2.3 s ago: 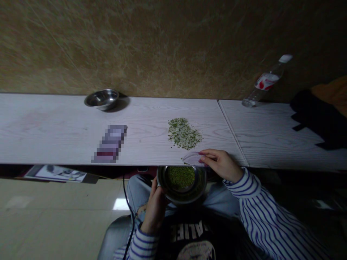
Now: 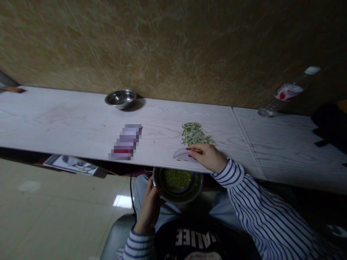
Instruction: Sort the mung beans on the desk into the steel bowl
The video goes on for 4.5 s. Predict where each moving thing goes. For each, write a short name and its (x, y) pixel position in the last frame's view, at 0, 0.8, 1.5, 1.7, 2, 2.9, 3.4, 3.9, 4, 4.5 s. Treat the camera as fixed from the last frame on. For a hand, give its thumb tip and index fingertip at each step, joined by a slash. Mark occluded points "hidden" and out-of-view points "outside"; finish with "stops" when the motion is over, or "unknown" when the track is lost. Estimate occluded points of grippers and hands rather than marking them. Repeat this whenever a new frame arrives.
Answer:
steel bowl with mung beans: (178, 183) (185, 184) (189, 185) (189, 185) (191, 185) stops
clear plastic protractor: (185, 155) (203, 153) (206, 142) (205, 144) (211, 148) (222, 157) (214, 163) (213, 161) (215, 160) (212, 160)
left hand: (162, 188)/(160, 172) (169, 186)/(166, 172) (173, 184)/(169, 171) (174, 185)/(170, 171) (175, 185)/(171, 171) (176, 186)/(173, 172) stops
right hand: (190, 152)/(184, 150) (210, 153)/(205, 148) (212, 141)/(208, 137) (210, 143)/(205, 140) (218, 146)/(212, 143) (227, 156)/(224, 152) (221, 163)/(217, 159) (220, 161)/(216, 157) stops

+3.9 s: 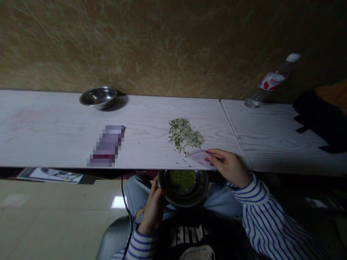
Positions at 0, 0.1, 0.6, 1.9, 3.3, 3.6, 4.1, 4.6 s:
clear plastic protractor: (201, 157) (203, 156) (200, 156) (199, 154) (196, 152) (193, 151) (191, 152) (191, 154)
right hand: (208, 157)/(203, 153) (209, 155)/(205, 151) (207, 155)/(203, 151) (203, 152)/(200, 147) (200, 150)/(196, 146) (199, 149)/(194, 145) (196, 149)/(192, 145) (197, 152)/(192, 147)

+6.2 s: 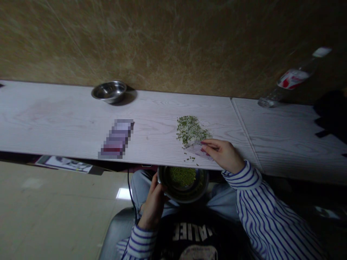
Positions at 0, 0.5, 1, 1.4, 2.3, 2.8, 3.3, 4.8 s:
clear plastic protractor: (198, 148) (200, 149) (197, 149) (198, 146) (199, 155) (191, 151) (186, 159) (200, 150)
right hand: (203, 147)/(198, 143) (204, 146)/(199, 142) (202, 146)/(196, 142) (202, 144)/(197, 140) (205, 154)/(202, 149) (196, 149)/(191, 144) (190, 156)/(184, 153) (207, 148)/(201, 145)

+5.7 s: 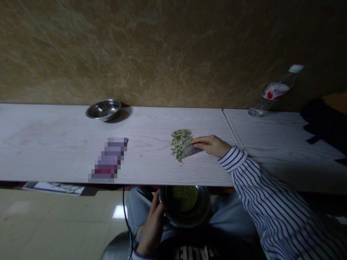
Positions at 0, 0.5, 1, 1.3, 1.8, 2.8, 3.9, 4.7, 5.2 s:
clear plastic protractor: (191, 150) (211, 141) (206, 148) (203, 153) (216, 157) (221, 163) (219, 169) (213, 166) (211, 168)
left hand: (166, 200)/(162, 187) (169, 199)/(166, 186) (169, 201)/(166, 187) (170, 204)/(168, 188) (171, 204)/(168, 189) stops
right hand: (195, 145)/(190, 144) (213, 139)/(214, 137) (207, 146)/(207, 144) (203, 150)/(203, 148) (219, 156)/(217, 152) (225, 161)/(223, 158) (225, 168)/(222, 164) (219, 166)/(214, 161) (217, 166)/(212, 162)

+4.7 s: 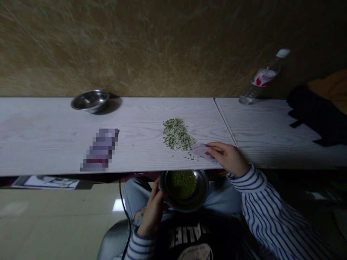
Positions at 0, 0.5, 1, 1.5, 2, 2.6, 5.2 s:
clear plastic protractor: (203, 151) (201, 153) (206, 147) (206, 151) (205, 153) (203, 149) (193, 150)
right hand: (208, 150)/(204, 147) (207, 150)/(202, 147) (211, 146)/(207, 143) (210, 149)/(207, 146) (210, 150)/(206, 147) (207, 147)/(203, 144) (198, 148)/(193, 145)

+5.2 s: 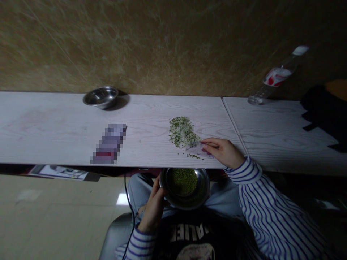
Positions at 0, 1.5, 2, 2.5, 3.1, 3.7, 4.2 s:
clear plastic protractor: (198, 149) (199, 150) (195, 146) (193, 144) (184, 147) (216, 140) (214, 140)
right hand: (204, 147)/(199, 144) (203, 147)/(199, 144) (200, 144)/(195, 142) (199, 143)/(194, 140) (189, 143)/(183, 141) (221, 138)/(216, 135) (221, 137)/(216, 135)

